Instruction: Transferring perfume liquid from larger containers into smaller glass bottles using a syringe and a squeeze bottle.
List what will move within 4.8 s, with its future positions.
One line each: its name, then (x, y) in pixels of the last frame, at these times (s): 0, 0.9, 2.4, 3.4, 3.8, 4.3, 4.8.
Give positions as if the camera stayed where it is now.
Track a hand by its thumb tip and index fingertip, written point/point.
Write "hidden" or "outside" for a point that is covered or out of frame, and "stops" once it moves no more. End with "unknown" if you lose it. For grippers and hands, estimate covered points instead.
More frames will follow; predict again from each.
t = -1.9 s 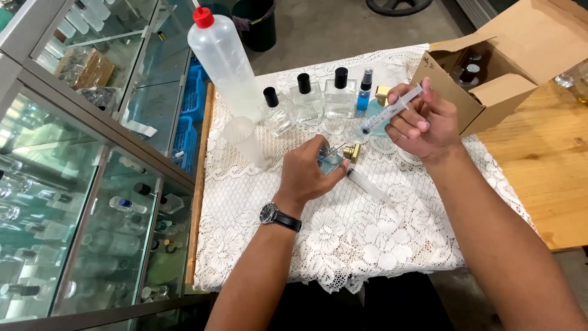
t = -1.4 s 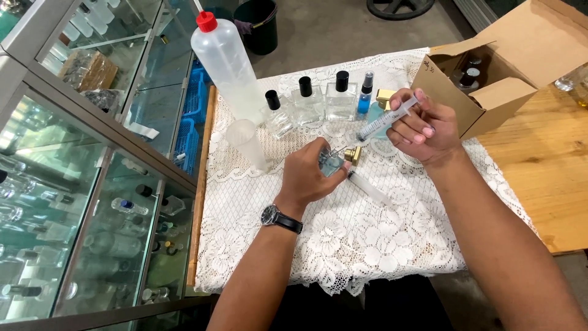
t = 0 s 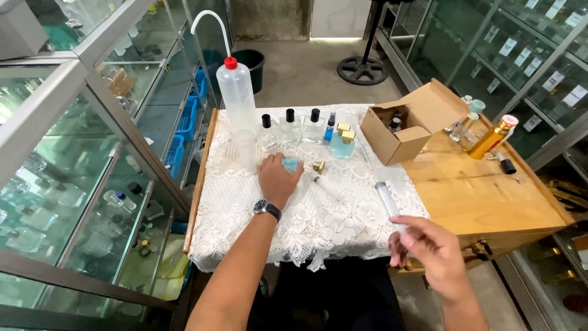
clear plastic syringe with long needle: (390, 206) (345, 221) (341, 205) (346, 223) (343, 205) (370, 234) (423, 222)
left hand: (302, 162)/(285, 158) (332, 187)/(348, 192) (344, 159)/(347, 165) (358, 186)/(363, 195) (345, 159)/(349, 171) (375, 216)/(384, 225) (328, 206)/(312, 223)
right hand: (402, 240)/(392, 221) (352, 248)/(360, 239) (337, 256)/(348, 255) (327, 267)/(327, 264) (340, 265)/(339, 257) (367, 243)/(365, 227) (418, 224)/(421, 219)

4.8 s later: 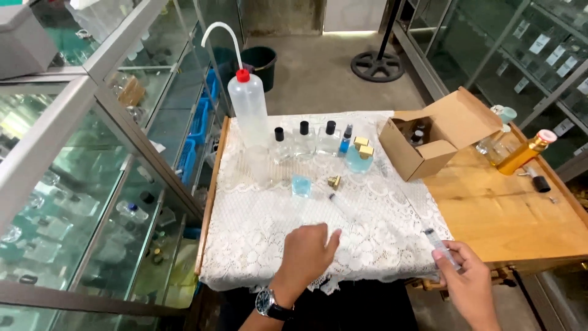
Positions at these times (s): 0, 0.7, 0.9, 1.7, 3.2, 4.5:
clear plastic syringe with long needle: (442, 250) (391, 239) (381, 228) (348, 169) (356, 168) (358, 163)
small square glass bottle of blue perfume: (301, 187) (311, 194) stops
left hand: (339, 232)/(323, 251) (313, 200)/(310, 187) (314, 203)/(311, 188) (308, 200)/(306, 186) (315, 203)/(313, 187) (311, 202)/(310, 190)
right hand: (437, 253)/(439, 245) (386, 246)/(381, 230) (376, 236)/(371, 219) (347, 172)/(340, 171) (380, 147)/(350, 164) (392, 146)/(350, 159)

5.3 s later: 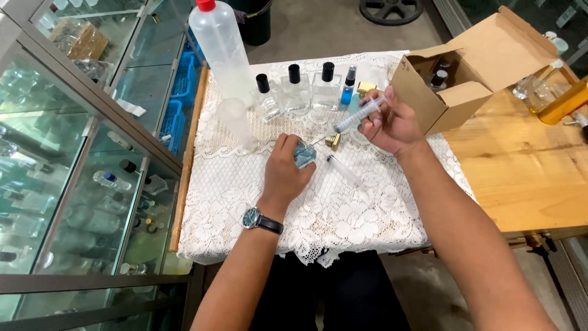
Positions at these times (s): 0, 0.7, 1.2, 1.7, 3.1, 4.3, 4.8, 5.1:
clear plastic syringe with long needle: (359, 115) (369, 115) (377, 112) (384, 104) (354, 110) (359, 116) (358, 116) (354, 119)
left hand: (307, 165)/(304, 147) (304, 162)/(308, 139) (309, 163)/(312, 138) (310, 162)/(311, 140) (311, 162)/(305, 141) (315, 160)/(308, 145) (314, 160)/(310, 147) (313, 162)/(308, 143)
right hand: (389, 89)/(364, 99) (404, 93)/(367, 109) (416, 93)/(370, 113) (422, 84)/(375, 110) (375, 94)/(354, 110) (385, 90)/(363, 114) (384, 90)/(368, 109) (381, 96)/(364, 108)

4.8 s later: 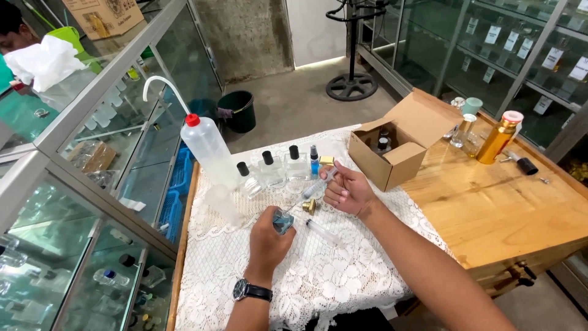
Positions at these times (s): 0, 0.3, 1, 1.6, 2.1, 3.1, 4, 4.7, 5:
clear plastic syringe with long needle: (319, 185) (318, 187) (320, 185) (326, 185) (332, 186) (327, 176) (321, 181) stops
right hand: (335, 162)/(325, 178) (336, 166)/(324, 177) (338, 174)/(319, 172) (345, 158)/(322, 179) (362, 163)/(322, 184) (362, 149)/(319, 174) (341, 157)/(323, 166) (342, 158)/(322, 166) (335, 167)/(325, 171)

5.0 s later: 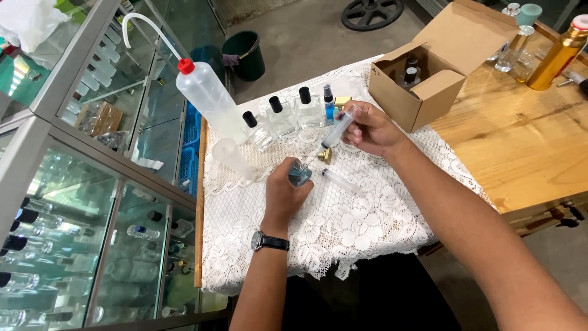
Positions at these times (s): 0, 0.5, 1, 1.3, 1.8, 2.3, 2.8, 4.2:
clear plastic syringe with long needle: (337, 130) (353, 123) (363, 117) (355, 115) (345, 122) (337, 128) (348, 123) (333, 133)
right hand: (352, 108)/(341, 114) (379, 94)/(350, 118) (397, 88)/(352, 120) (387, 87)/(342, 114) (365, 93)/(346, 109) (353, 104)/(342, 111) (373, 93)/(353, 112) (348, 105)/(331, 119)

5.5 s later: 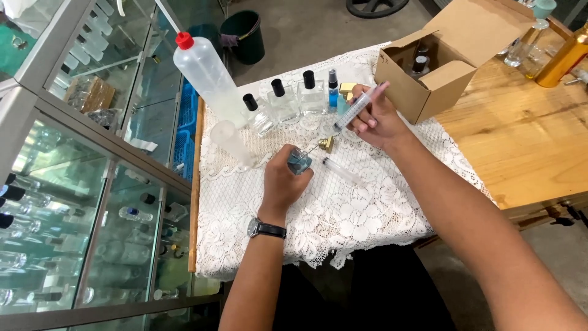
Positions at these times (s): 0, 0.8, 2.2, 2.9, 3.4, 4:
clear plastic syringe with long needle: (354, 110) (367, 106) (341, 119) (335, 117) stops
small square glass bottle of blue perfume: (299, 162) (300, 163) (285, 162) (295, 161) stops
right hand: (384, 84)/(356, 101) (405, 82)/(358, 105) (357, 96)/(339, 108) (356, 92)/(338, 103) (352, 104)/(337, 109) (354, 84)/(337, 109)

